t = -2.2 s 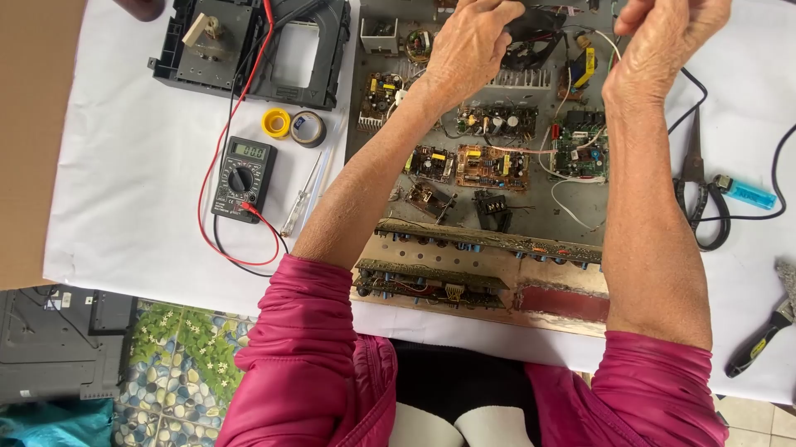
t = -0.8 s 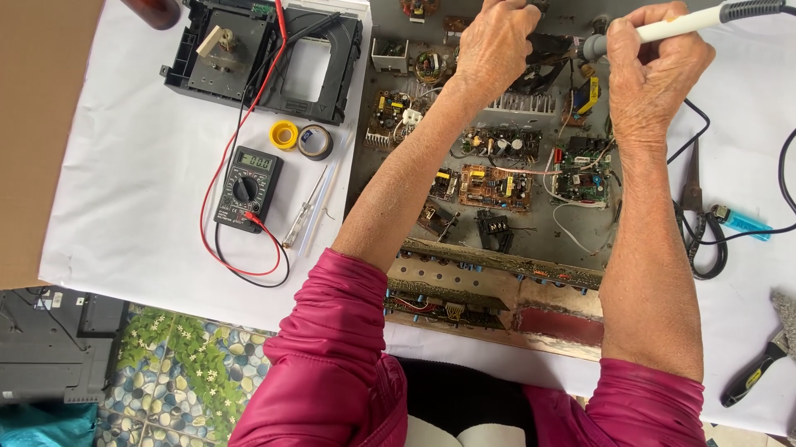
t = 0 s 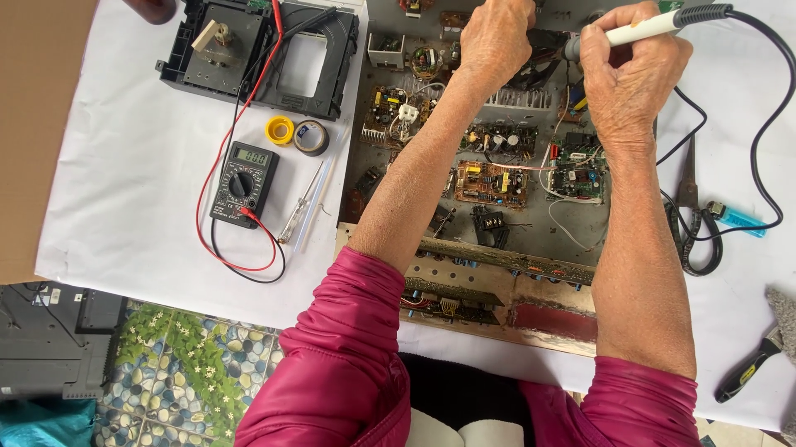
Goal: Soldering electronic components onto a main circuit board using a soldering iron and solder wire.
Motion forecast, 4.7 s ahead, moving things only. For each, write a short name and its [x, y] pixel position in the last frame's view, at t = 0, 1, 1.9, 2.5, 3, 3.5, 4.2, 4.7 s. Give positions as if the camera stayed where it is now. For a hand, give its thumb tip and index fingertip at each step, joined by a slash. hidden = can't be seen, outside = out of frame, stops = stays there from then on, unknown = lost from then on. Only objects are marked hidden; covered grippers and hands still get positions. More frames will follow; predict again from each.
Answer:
white and grey soldering iron: [632, 32] [640, 30] [659, 29] [645, 24] [644, 53] [642, 87] [592, 119] [571, 122]
right hand: [591, 27]/[596, 40] [596, 25]/[599, 38] [618, 20]/[621, 35] [613, 18]/[609, 30] [608, 47]/[607, 41] [613, 55]/[607, 68] [566, 104]/[566, 90] [547, 100]/[553, 92]

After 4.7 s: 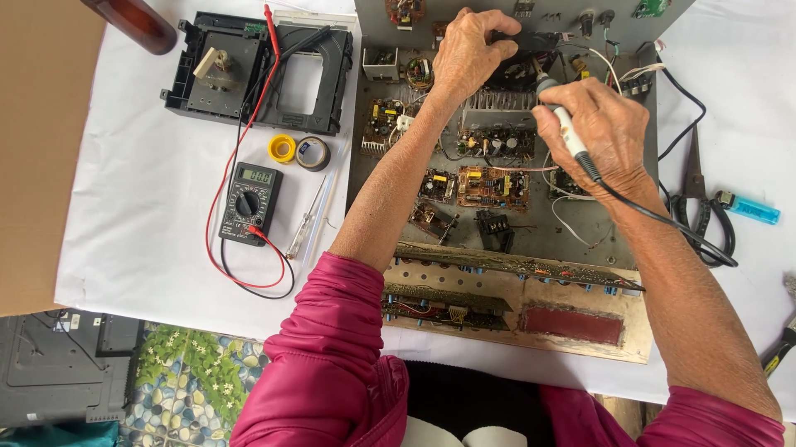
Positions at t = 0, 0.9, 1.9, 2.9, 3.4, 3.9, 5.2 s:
white and grey soldering iron: [566, 124] [602, 128] [599, 136] [582, 131] [587, 127] [599, 111] [591, 132]
right hand: [540, 105]/[545, 97] [582, 106]/[578, 104] [581, 106]/[578, 110] [560, 107]/[564, 106] [567, 103]/[568, 104] [575, 89]/[568, 105] [576, 96]/[576, 106]

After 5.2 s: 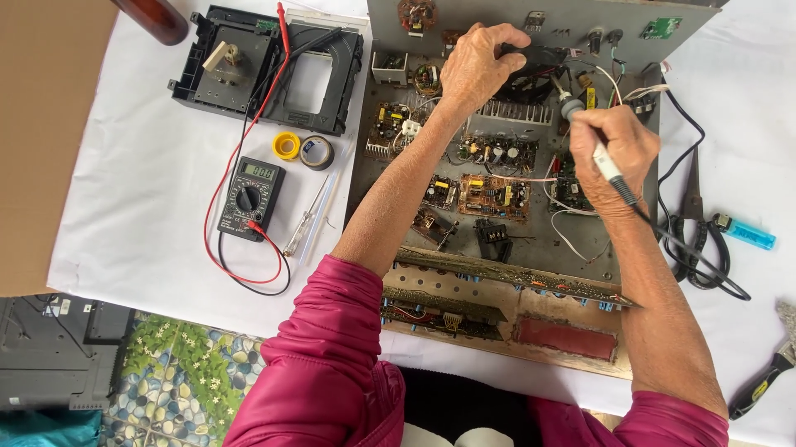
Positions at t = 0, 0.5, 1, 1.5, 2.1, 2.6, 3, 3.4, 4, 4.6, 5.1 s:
white and grey soldering iron: [595, 148] [594, 149] [597, 148] [613, 138] [597, 141] [592, 146] [597, 145] [578, 146] [590, 153] [593, 151] [580, 152]
right hand: [582, 111]/[581, 121] [583, 113]/[580, 122] [583, 119]/[582, 120] [594, 103]/[593, 115] [581, 108]/[583, 115] [579, 117]/[581, 120] [586, 112]/[586, 123] [556, 123]/[568, 126] [576, 123]/[580, 130] [577, 123]/[576, 130] [559, 132]/[569, 131]

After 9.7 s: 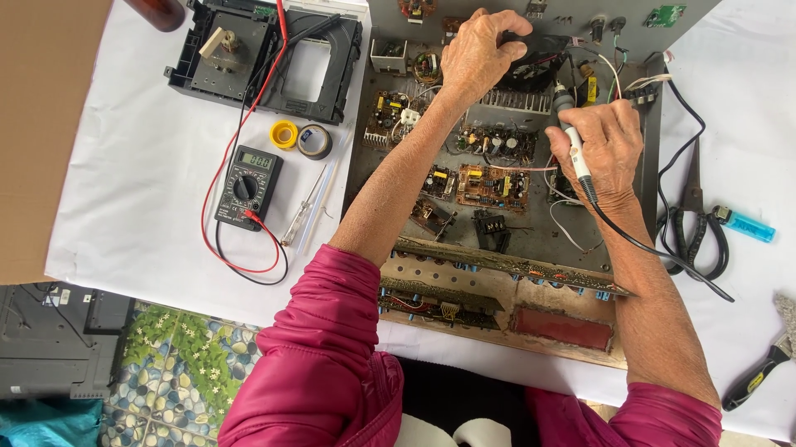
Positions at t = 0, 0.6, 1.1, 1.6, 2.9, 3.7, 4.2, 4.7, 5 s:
white and grey soldering iron: [573, 142] [582, 141] [600, 142] [580, 141] [572, 152] [593, 143] [587, 138] [585, 135] [606, 137]
right hand: [549, 126]/[562, 119] [559, 120]/[571, 117] [581, 112]/[583, 120] [557, 125]/[570, 118] [550, 137]/[564, 131] [578, 114]/[582, 123] [569, 116]/[576, 116] [566, 113]/[575, 112] [593, 107]/[593, 113]

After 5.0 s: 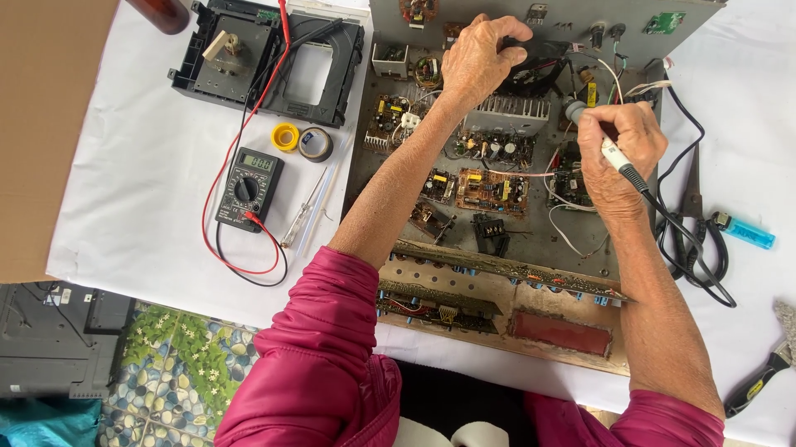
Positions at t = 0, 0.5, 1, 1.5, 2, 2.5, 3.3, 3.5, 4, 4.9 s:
white and grey soldering iron: [603, 143] [596, 140] [589, 140] [614, 143] [601, 134] [583, 133] [609, 130] [587, 125] [575, 128] [678, 151]
left hand: [516, 51]/[527, 38] [516, 50]/[527, 38] [517, 50]/[526, 40] [517, 50]/[527, 38] [516, 51]/[527, 40] [519, 50]/[527, 39] [519, 52]/[527, 39] [519, 47]/[527, 35] [519, 50]/[526, 38] [524, 66]/[537, 38]
right hand: [590, 113]/[590, 119] [584, 110]/[583, 114] [576, 113]/[580, 116] [607, 113]/[605, 128] [587, 102]/[589, 108] [560, 111]/[575, 112] [594, 94]/[594, 108] [554, 104]/[559, 105] [552, 107]/[565, 104] [648, 153]/[673, 134]

